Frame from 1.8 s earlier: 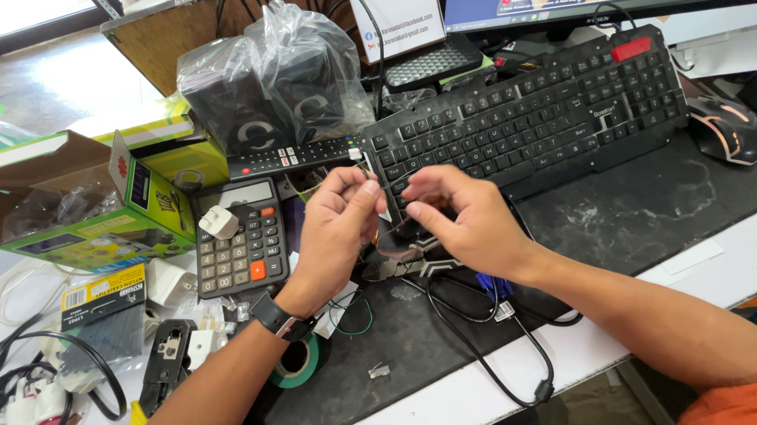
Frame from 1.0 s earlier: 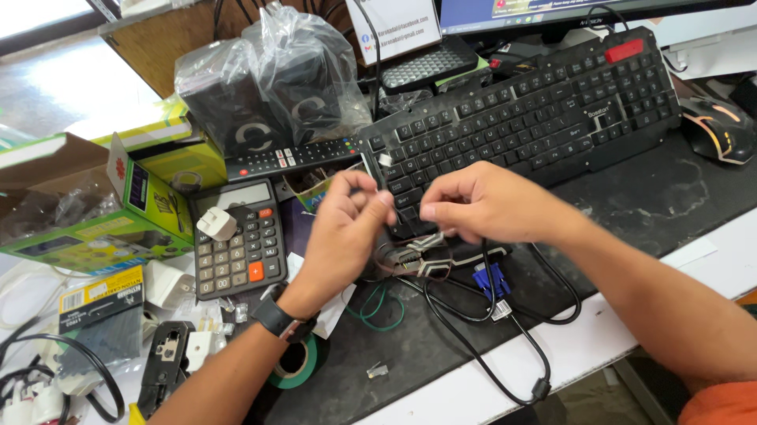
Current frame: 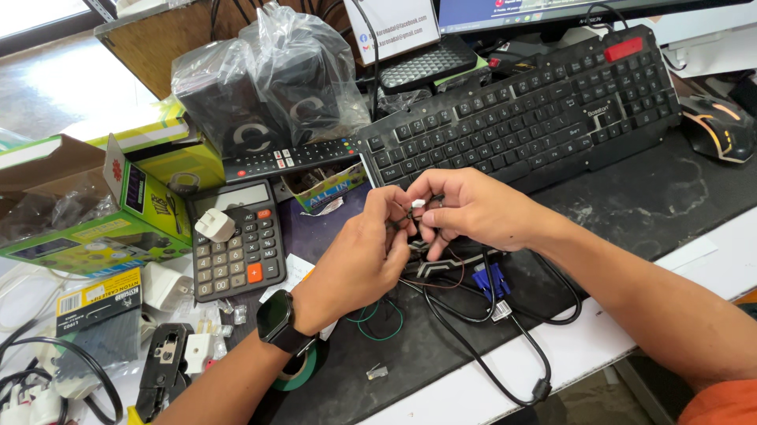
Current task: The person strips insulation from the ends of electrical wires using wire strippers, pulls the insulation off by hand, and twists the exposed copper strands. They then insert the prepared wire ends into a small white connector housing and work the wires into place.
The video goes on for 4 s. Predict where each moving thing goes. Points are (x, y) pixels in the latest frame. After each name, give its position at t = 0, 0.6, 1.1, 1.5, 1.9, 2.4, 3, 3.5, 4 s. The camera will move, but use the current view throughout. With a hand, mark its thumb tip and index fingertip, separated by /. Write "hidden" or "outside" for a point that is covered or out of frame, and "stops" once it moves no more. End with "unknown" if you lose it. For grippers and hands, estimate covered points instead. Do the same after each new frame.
thin colored wires with white connector: (415, 233) (409, 221) (418, 202) (419, 214) (409, 226) (394, 213) (395, 214) (373, 199) (409, 213)
left hand: (405, 236)/(404, 198) (404, 225)/(394, 188) (411, 229)/(422, 207) (413, 223)/(412, 211) (404, 214)/(398, 216) (375, 191)/(375, 206) (376, 192)/(372, 198) (347, 175)/(348, 177) (406, 213)/(399, 204)
right hand: (425, 217)/(408, 211) (413, 217)/(416, 210) (428, 185)/(430, 189) (419, 197)/(420, 173) (410, 231)/(416, 207) (410, 222)/(409, 209) (410, 219)/(407, 212) (415, 246)/(390, 236) (418, 203)/(401, 203)

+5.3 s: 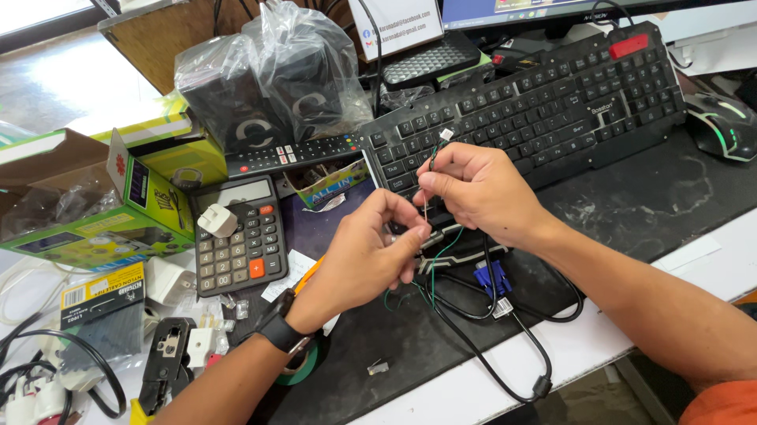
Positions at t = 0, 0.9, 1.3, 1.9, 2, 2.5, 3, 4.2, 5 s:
thin colored wires with white connector: (426, 215) (404, 218) (399, 218) (401, 211) (408, 213) (416, 217) (413, 233) (385, 217) (368, 185)
left hand: (425, 230)/(415, 222) (402, 200)/(397, 200) (383, 188)/(391, 206) (396, 199)/(394, 200) (400, 206)/(398, 204) (406, 216)/(418, 231) (405, 210)/(410, 204) (371, 194)/(378, 185) (344, 182)/(350, 173)
right hand: (429, 179)/(425, 179) (414, 230)/(413, 207) (413, 229)/(416, 208) (415, 215)/(416, 199) (417, 210)/(420, 193) (426, 189)/(420, 180) (415, 210)/(401, 201) (434, 247)/(393, 239) (457, 146)/(490, 62)

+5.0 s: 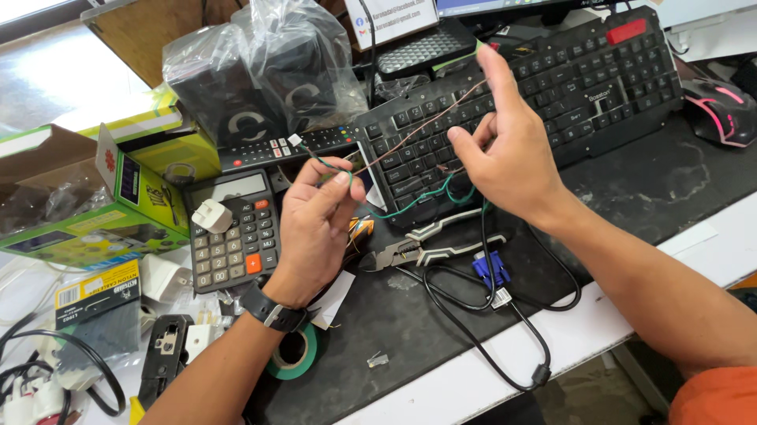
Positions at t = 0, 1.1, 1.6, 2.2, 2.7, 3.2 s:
thin colored wires with white connector: (364, 177) (403, 215) (373, 182) (403, 210) (404, 212) (404, 216)
left hand: (340, 175)/(345, 165) (384, 199)/(387, 188) (348, 178)/(344, 166) (396, 215)/(385, 187) (403, 223)/(395, 199) (403, 220)/(391, 187)
right hand: (454, 136)/(486, 50) (454, 146)/(441, 92) (449, 140)/(443, 78) (424, 209)/(426, 195) (402, 218)/(403, 204) (404, 212)/(405, 205)

